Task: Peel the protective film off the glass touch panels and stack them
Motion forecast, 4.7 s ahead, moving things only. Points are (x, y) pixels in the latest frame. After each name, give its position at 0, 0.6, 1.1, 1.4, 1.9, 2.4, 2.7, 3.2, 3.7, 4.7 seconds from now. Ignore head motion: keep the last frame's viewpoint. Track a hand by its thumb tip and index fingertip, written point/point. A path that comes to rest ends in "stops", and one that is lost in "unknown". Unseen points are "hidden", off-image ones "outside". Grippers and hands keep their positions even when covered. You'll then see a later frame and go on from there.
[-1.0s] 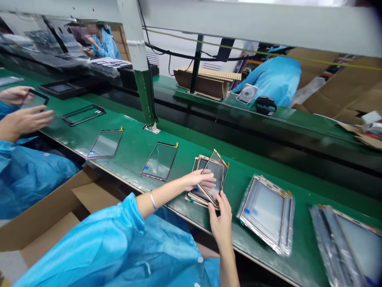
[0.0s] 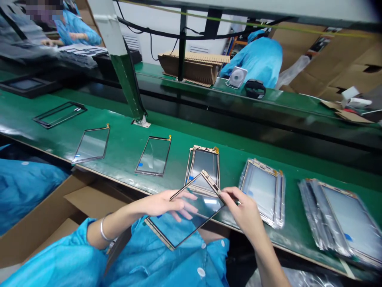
glass touch panel: (186, 210) (182, 224) (181, 208) (181, 222) (181, 170) (193, 166) (196, 176) (191, 174) (185, 186) (190, 181)
left hand: (187, 206)/(197, 201) (178, 210)/(189, 211) (181, 203)/(191, 198) (184, 222)/(197, 219) (176, 164)/(183, 156) (182, 164)/(187, 150) (184, 175)/(189, 156) (184, 180)/(190, 163) (181, 184)/(190, 172) (181, 195)/(182, 174)
right hand: (219, 192)/(218, 194) (243, 211)/(238, 216) (266, 229)/(265, 227) (218, 200)/(214, 203) unknown

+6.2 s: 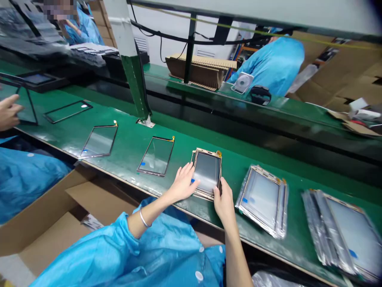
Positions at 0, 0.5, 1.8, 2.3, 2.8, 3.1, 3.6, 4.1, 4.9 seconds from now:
glass touch panel: (207, 173) (208, 172) (181, 224) (186, 229) (179, 222) (179, 227) (187, 164) (196, 171) (202, 197)
beige adhesive backing strip: hidden hidden (218, 217) (241, 236) hidden hidden hidden hidden hidden
left hand: (199, 181)/(196, 168) (204, 169)/(203, 163) (192, 221)/(197, 224) (187, 211)/(194, 219) (186, 212)/(192, 216) (187, 225)/(196, 230) (179, 159)/(185, 153) (186, 170)/(191, 157) (193, 189)/(203, 182)
right hand: (215, 187)/(219, 178) (212, 186)/(216, 179) (220, 205)/(217, 207) (253, 234)/(249, 238) (254, 231)/(251, 221) (222, 211)/(218, 215) unknown

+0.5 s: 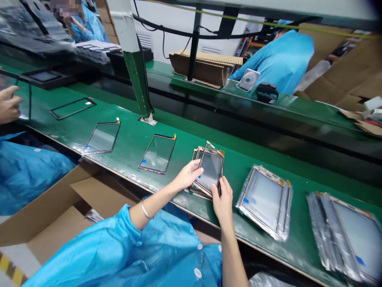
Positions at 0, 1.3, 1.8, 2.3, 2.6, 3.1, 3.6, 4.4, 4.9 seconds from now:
glass touch panel: (209, 170) (179, 221) (184, 225) (177, 219) (177, 224) (188, 162) (198, 169) (202, 194) (196, 179)
beige adhesive backing strip: hidden (217, 215) (240, 236) hidden hidden hidden hidden hidden hidden
left hand: (205, 166)/(205, 161) (191, 219)/(195, 221) (185, 208)/(192, 216) (185, 209)/(191, 213) (185, 222)/(194, 227) (179, 156)/(186, 151) (186, 167)/(192, 155) (192, 187)/(203, 180) (187, 182)/(192, 166)
right hand: (213, 185)/(218, 177) (219, 203)/(216, 205) (252, 234)/(248, 238) (253, 231)/(251, 221) (221, 210)/(217, 213) unknown

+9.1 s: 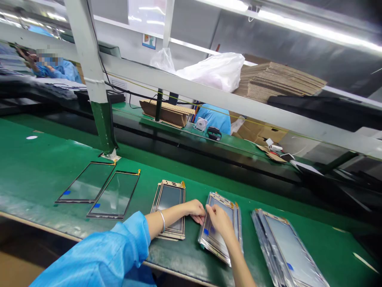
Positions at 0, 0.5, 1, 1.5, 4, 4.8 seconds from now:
glass touch panel: (220, 224) (219, 222) (210, 218) (182, 211) (170, 252) (151, 270)
clear plastic sleeve: (220, 224) (219, 222) (210, 218) (182, 211) hidden hidden
left hand: (211, 217)/(209, 218) (211, 216)/(208, 216) (197, 199)/(216, 212) (164, 194)/(182, 197) (168, 241)/(166, 223) (150, 265)/(163, 253)
right hand: (207, 205)/(209, 215) (205, 199)/(207, 204) (205, 205)/(203, 216) (177, 248)/(171, 245) unknown

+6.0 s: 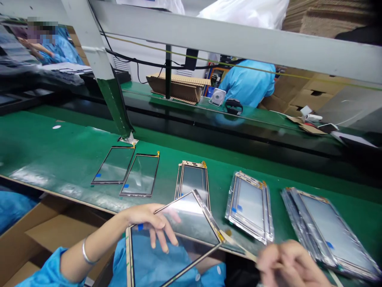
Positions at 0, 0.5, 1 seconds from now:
left hand: (165, 229)/(180, 225) (164, 242)/(179, 239) (174, 229)/(182, 222)

